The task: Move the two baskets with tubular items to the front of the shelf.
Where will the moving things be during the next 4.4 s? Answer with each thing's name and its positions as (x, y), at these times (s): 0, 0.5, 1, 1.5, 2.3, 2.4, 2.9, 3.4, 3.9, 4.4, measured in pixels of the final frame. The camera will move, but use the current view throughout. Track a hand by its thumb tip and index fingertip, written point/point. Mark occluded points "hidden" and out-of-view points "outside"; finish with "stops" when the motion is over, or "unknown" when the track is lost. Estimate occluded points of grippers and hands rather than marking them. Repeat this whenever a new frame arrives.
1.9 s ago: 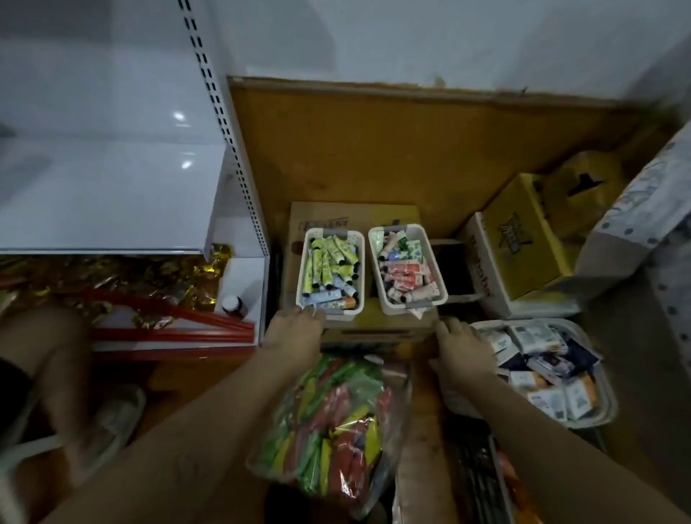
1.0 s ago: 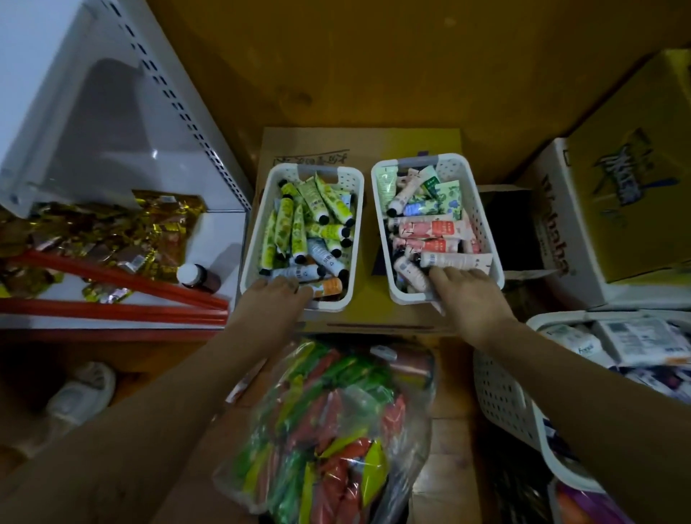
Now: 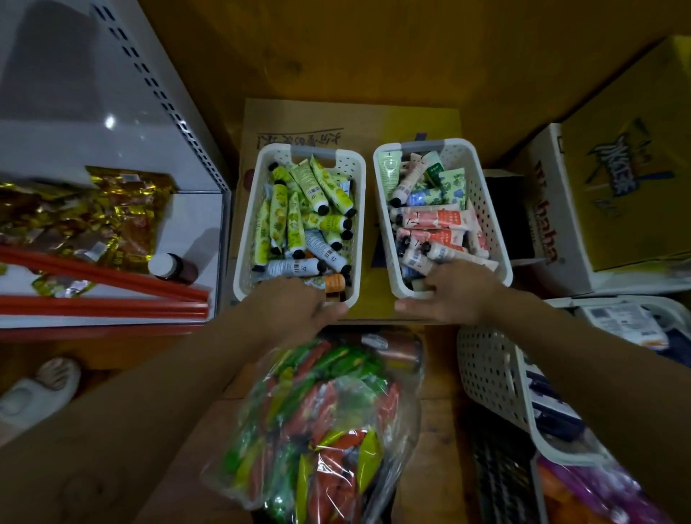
white basket of green tubes: (302, 224) (302, 226) (300, 224) (302, 219) (297, 175) (298, 121) hidden hidden hidden hidden
white basket of pink and mixed tubes: (441, 217) (442, 218) (440, 219) (450, 220) (563, 192) (643, 158) hidden hidden hidden hidden
left hand: (345, 304)/(315, 307) (350, 313)/(319, 298) (338, 313)/(308, 309) (350, 294)/(320, 277) (388, 275)/(348, 236) (427, 251)/(381, 179) unknown
right hand: (396, 298)/(432, 300) (391, 304)/(434, 308) (413, 313)/(439, 309) (412, 306)/(447, 299) (470, 288)/(517, 268) (515, 277)/(582, 259) unknown

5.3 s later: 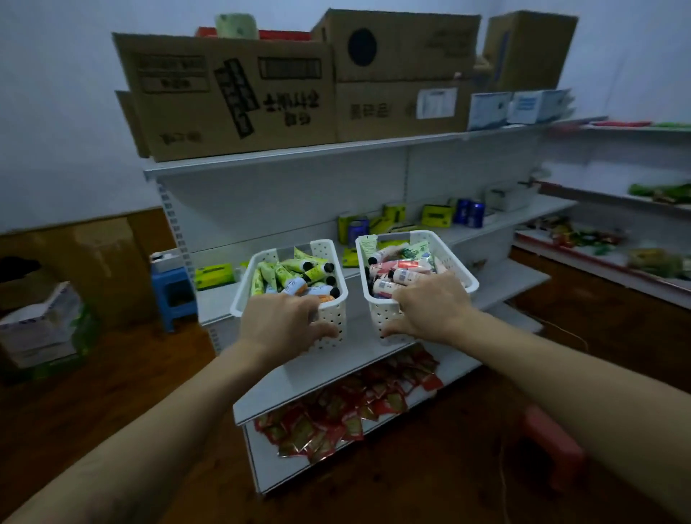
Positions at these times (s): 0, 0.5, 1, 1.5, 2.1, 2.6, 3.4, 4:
white basket of green tubes: (292, 290) (437, 252) (476, 231) (532, 221) (550, 221) (543, 218) (535, 244) (509, 280)
white basket of pink and mixed tubes: (413, 277) (539, 257) (558, 238) (618, 230) (616, 224) (601, 216) (570, 234) (537, 272)
left hand: (334, 335)/(302, 327) (460, 300)/(441, 282) (488, 270)/(473, 253) (544, 259)/(532, 243) (565, 251)/(552, 238) (557, 244)/(545, 233) (562, 266)/(552, 258) (527, 297)/(522, 294)
right hand: (376, 329)/(396, 301) (502, 290)/(523, 276) (522, 265)/(548, 261) (581, 253)/(606, 252) (589, 244)/(608, 241) (581, 233)/(593, 233) (572, 256)/(575, 252) (544, 292)/(549, 290)

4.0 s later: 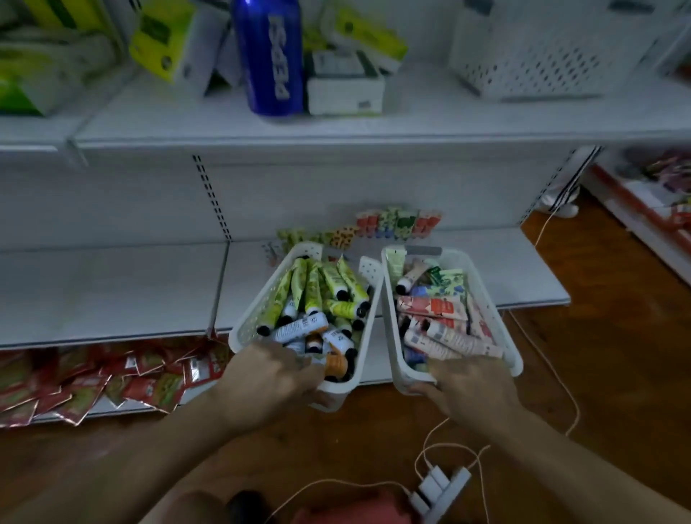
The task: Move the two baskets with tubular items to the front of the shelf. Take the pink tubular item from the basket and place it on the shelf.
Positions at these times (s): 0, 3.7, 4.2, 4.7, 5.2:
white basket of green tubes: (311, 317) hidden (313, 436) (312, 437) (305, 444)
white basket of pink and mixed tubes: (446, 314) (414, 417) (392, 420) (402, 421) (401, 424)
right hand: (410, 386)/(441, 382) (380, 402)/(380, 425) (394, 398)/(397, 410) (425, 413)/(432, 406) (430, 418)/(430, 408)

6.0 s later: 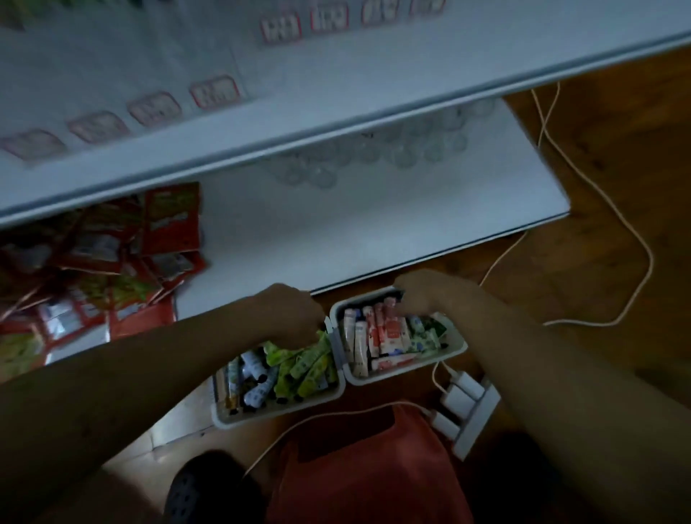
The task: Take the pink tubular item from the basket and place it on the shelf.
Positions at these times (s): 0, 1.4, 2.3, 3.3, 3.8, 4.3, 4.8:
white basket of pink and mixed tubes: (396, 336) (404, 374) (396, 366) (397, 331) stops
pink tube with black cap: hidden hidden hidden hidden (386, 314) (400, 312) (403, 307)
left hand: (323, 329)/(312, 322) (327, 346)/(311, 321) (367, 322)/(360, 302) (364, 333)/(358, 325) (380, 341)/(366, 320) (381, 331)/(367, 326) (388, 301)/(374, 304)
right hand: (389, 309)/(398, 291) (370, 333)/(376, 276) (390, 343)/(399, 299) (392, 313)/(396, 317) (385, 325)/(388, 314) (396, 327)/(403, 330) (395, 288)/(399, 317)

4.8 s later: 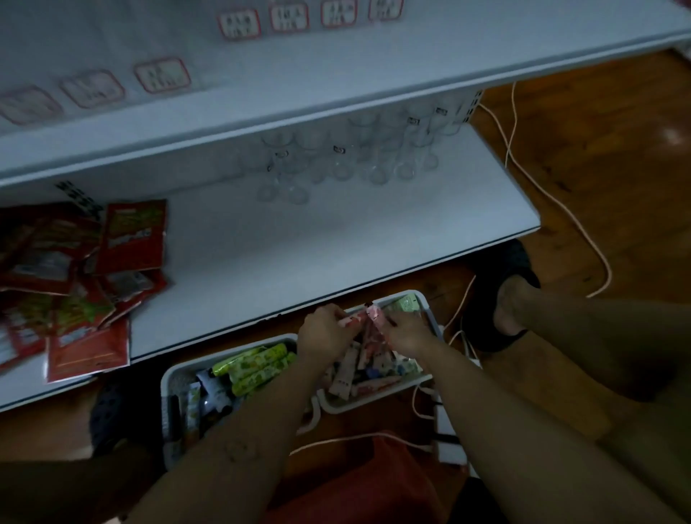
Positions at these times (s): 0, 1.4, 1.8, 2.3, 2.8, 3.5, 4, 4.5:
pink tube with black cap: (350, 321) outside outside outside outside outside outside outside
pink tube with black cap: (379, 321) outside outside outside outside outside outside outside
left hand: (363, 316)/(349, 320) outside outside outside outside outside outside (405, 147)/(397, 141)
right hand: (370, 300)/(376, 333) outside outside outside outside outside outside (390, 181)/(405, 162)

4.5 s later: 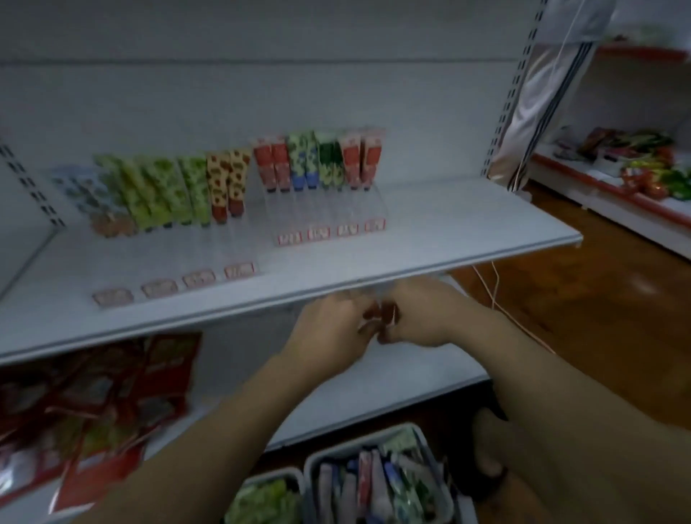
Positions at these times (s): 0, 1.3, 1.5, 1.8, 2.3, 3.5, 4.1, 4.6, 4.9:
pink tube with black cap: hidden hidden (346, 460) (350, 385) (359, 261) (364, 168) (364, 171) (362, 176) (359, 171)
pink tube with black cap: hidden (372, 467) (381, 437) (393, 364) (401, 209) (380, 168) stops
left hand: (382, 317)/(378, 312) (354, 508)/(348, 483) (349, 464)/(342, 469) (369, 390)/(345, 373) (362, 213)/(376, 203) (372, 148)/(370, 143) (365, 145)/(366, 136) (369, 150)/(367, 147) (361, 182)/(354, 145)
right hand: (374, 338)/(385, 324) (369, 469)/(378, 464) (377, 424)/(390, 443) (386, 363)/(389, 354) (392, 190)/(398, 187) (387, 154)/(377, 139) (387, 157)/(374, 142) (380, 162)/(368, 148) (387, 169)/(402, 121)

